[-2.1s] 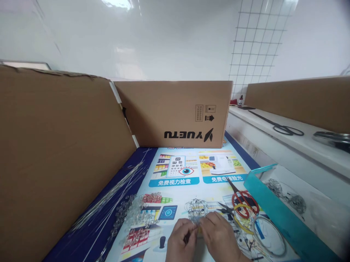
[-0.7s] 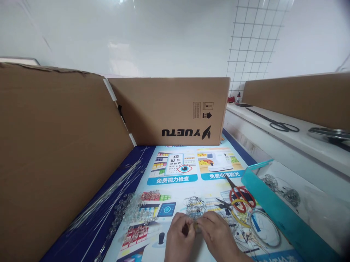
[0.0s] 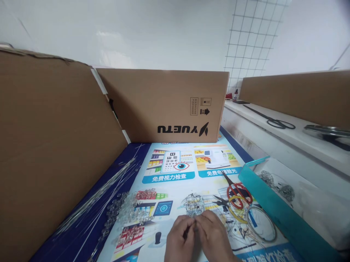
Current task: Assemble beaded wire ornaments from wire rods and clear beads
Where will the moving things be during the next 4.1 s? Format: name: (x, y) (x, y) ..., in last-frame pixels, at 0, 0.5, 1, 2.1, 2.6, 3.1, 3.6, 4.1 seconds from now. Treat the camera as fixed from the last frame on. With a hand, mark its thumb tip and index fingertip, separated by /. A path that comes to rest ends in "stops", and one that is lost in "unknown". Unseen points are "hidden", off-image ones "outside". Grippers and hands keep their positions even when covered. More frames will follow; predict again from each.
left hand: (193, 224)/(197, 226) (192, 227)/(196, 225) (187, 229)/(196, 220) (186, 226)/(197, 222) (187, 227)/(193, 222) (187, 227)/(193, 223) (185, 230)/(193, 225) (186, 228)/(192, 221)
right hand: (202, 221)/(195, 222) (203, 223)/(197, 228) (204, 223)/(200, 230) (206, 223)/(198, 223) (209, 220)/(202, 221) (208, 219)/(203, 220) (204, 217)/(198, 220) (202, 221)/(196, 220)

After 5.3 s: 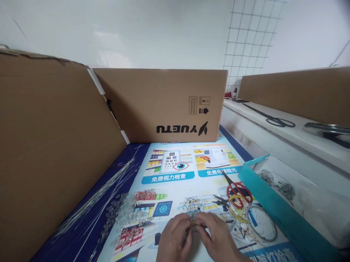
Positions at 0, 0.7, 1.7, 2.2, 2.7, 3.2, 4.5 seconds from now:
beaded wire ball ornament: (192, 209) (195, 235) (197, 246) (193, 249) (198, 252) (204, 256) (198, 244)
left hand: (187, 229)/(193, 225) (186, 231)/(191, 234) (193, 231)/(194, 238) (190, 226)/(189, 234) (195, 235)/(194, 244) (201, 246)/(200, 254) (207, 252)/(200, 234)
right hand: (203, 225)/(196, 220) (206, 225)/(198, 225) (206, 230)/(208, 226) (199, 239)/(188, 225) (203, 235)/(192, 220) (204, 231)/(197, 215) (206, 232)/(201, 211)

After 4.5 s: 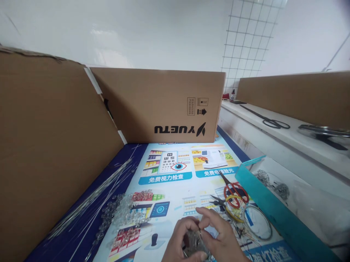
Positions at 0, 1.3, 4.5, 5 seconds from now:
beaded wire ball ornament: (195, 244) (200, 236) (198, 224) (197, 225)
left hand: (203, 252)/(197, 234) (200, 243)/(205, 223) (187, 233)/(187, 246) (188, 234)/(194, 240)
right hand: (203, 231)/(198, 211) (207, 225)/(206, 216) unknown

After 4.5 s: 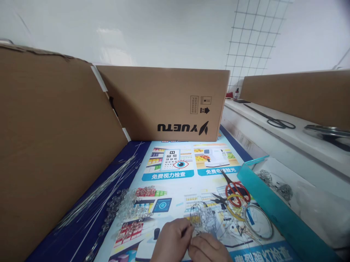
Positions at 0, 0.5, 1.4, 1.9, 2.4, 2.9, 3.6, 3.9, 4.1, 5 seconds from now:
beaded wire ball ornament: (199, 221) (198, 221) (191, 209) (184, 201) (183, 199) (185, 201) (187, 204) stops
left hand: (188, 229)/(189, 241) (189, 229)/(196, 236) (180, 223)/(186, 220) (174, 214)/(178, 214) (173, 213)/(178, 216) (173, 210)/(181, 207) (179, 209)/(185, 209) (180, 211)/(185, 216) (181, 213)/(183, 219) (180, 218)/(184, 221)

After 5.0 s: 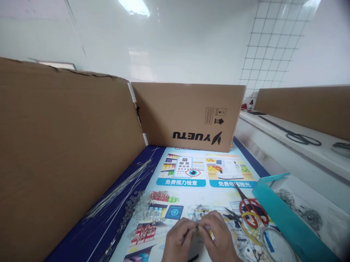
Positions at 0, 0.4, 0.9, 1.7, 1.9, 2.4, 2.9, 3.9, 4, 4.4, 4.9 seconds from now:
left hand: (193, 228)/(198, 232) (193, 225)/(197, 229) (193, 224)/(196, 227) (194, 220)/(197, 224) (193, 220)/(194, 229) (194, 225)/(197, 229) (196, 228)/(198, 232) (195, 226)/(198, 229) (195, 226)/(198, 231) (195, 225)/(197, 231) (197, 222)/(193, 232)
right hand: (204, 226)/(202, 229) (203, 226)/(200, 230) (203, 227)/(200, 227) (202, 229)/(199, 219) (202, 231)/(197, 218) (204, 228)/(198, 220) (207, 230)/(200, 222) (205, 227)/(202, 231) stops

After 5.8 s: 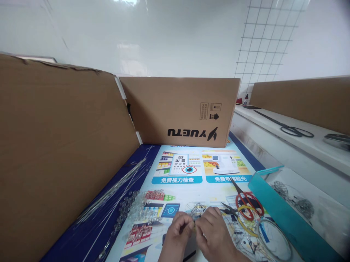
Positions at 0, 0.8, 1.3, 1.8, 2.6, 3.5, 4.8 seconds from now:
beaded wire ball ornament: (199, 215) (195, 216) (198, 222) (200, 224) (200, 224) (200, 224) (194, 215)
left hand: (194, 221)/(192, 231) (194, 228)/(195, 233) (192, 236)/(197, 237) (194, 237)/(197, 239) (192, 239)/(201, 236) (192, 240)/(199, 238) (191, 224)/(194, 226)
right hand: (201, 224)/(199, 232) (203, 222)/(200, 230) (213, 205)/(212, 209) (218, 198)/(217, 203) (219, 197)/(219, 202) (219, 197)/(219, 203) (194, 245)/(198, 248)

